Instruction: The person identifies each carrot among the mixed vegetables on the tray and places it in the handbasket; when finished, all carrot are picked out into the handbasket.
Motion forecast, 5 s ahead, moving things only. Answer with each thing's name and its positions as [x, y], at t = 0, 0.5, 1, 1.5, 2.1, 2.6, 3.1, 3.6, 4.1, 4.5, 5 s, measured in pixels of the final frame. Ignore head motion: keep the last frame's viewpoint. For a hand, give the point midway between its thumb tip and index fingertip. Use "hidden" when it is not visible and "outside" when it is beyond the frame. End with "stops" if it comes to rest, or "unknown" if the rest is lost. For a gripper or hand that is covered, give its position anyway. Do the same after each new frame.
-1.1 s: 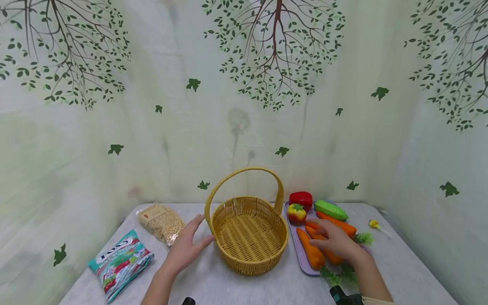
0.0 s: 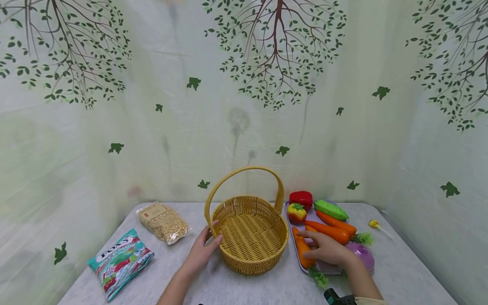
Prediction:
orange toy carrot with green leaves: [303, 249] [303, 250] [302, 248] [303, 238] [295, 230] [267, 228] [248, 228] [239, 234] [236, 235] [234, 242] [233, 242]
right hand: [292, 245] [289, 252] [290, 250] [291, 236] [288, 226] [259, 225] [239, 228] [230, 234] [227, 239] stops

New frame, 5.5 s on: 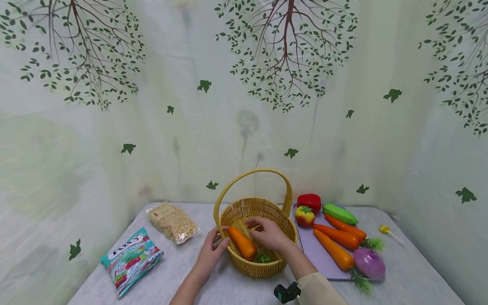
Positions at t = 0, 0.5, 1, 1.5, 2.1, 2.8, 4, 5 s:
orange toy carrot with green leaves: [335, 250] [335, 250] [335, 250] [335, 250] [335, 250] [332, 251] [328, 254] [321, 250]
right hand: [240, 228] [252, 221] [278, 220] [304, 216] [313, 225] [310, 230] [310, 248] [308, 252]

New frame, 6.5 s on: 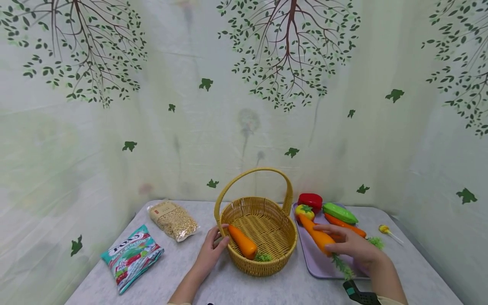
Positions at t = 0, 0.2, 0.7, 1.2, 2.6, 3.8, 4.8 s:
orange toy carrot with green leaves: [319, 237] [317, 235] [305, 236] [295, 231] [260, 224] [250, 234] [254, 234]
right hand: [311, 235] [310, 235] [300, 236] [290, 232] [253, 226] [244, 236] [249, 225]

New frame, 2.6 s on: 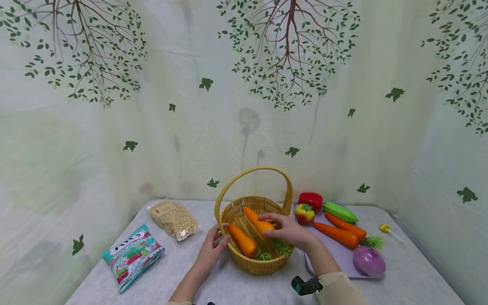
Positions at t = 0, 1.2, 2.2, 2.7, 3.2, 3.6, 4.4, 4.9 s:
orange toy carrot with green leaves: [260, 224] [250, 233] stops
right hand: [253, 225] [245, 235] [249, 224] [256, 218] [271, 219] [293, 213] [333, 219] [339, 225]

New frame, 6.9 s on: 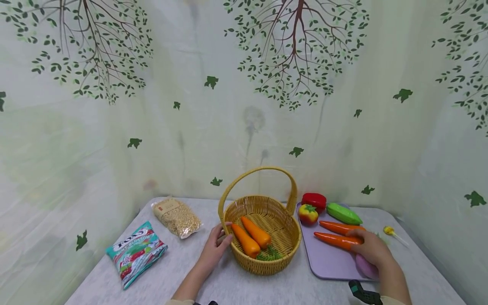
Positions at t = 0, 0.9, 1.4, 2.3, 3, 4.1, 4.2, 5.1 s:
dark orange toy carrot with green leaves: [339, 241] [341, 230] [337, 226] [319, 223] [302, 223] [277, 219] [273, 220] [263, 225]
right hand: [340, 240] [341, 233] [335, 227] [316, 224] [303, 225] [277, 222] [272, 222] [258, 225]

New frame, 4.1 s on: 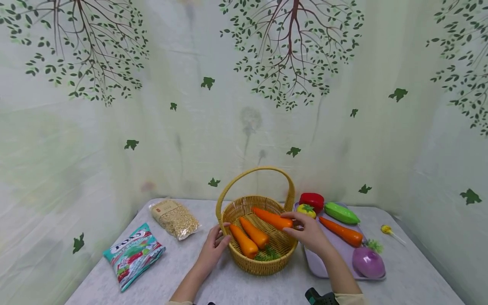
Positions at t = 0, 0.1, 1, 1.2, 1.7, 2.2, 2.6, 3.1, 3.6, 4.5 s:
dark orange toy carrot with green leaves: [274, 219] [270, 220] [261, 225] stops
right hand: [274, 222] [269, 223] [256, 226] [255, 228] [255, 228] [256, 225] [259, 219] [265, 226] [278, 219] [338, 219]

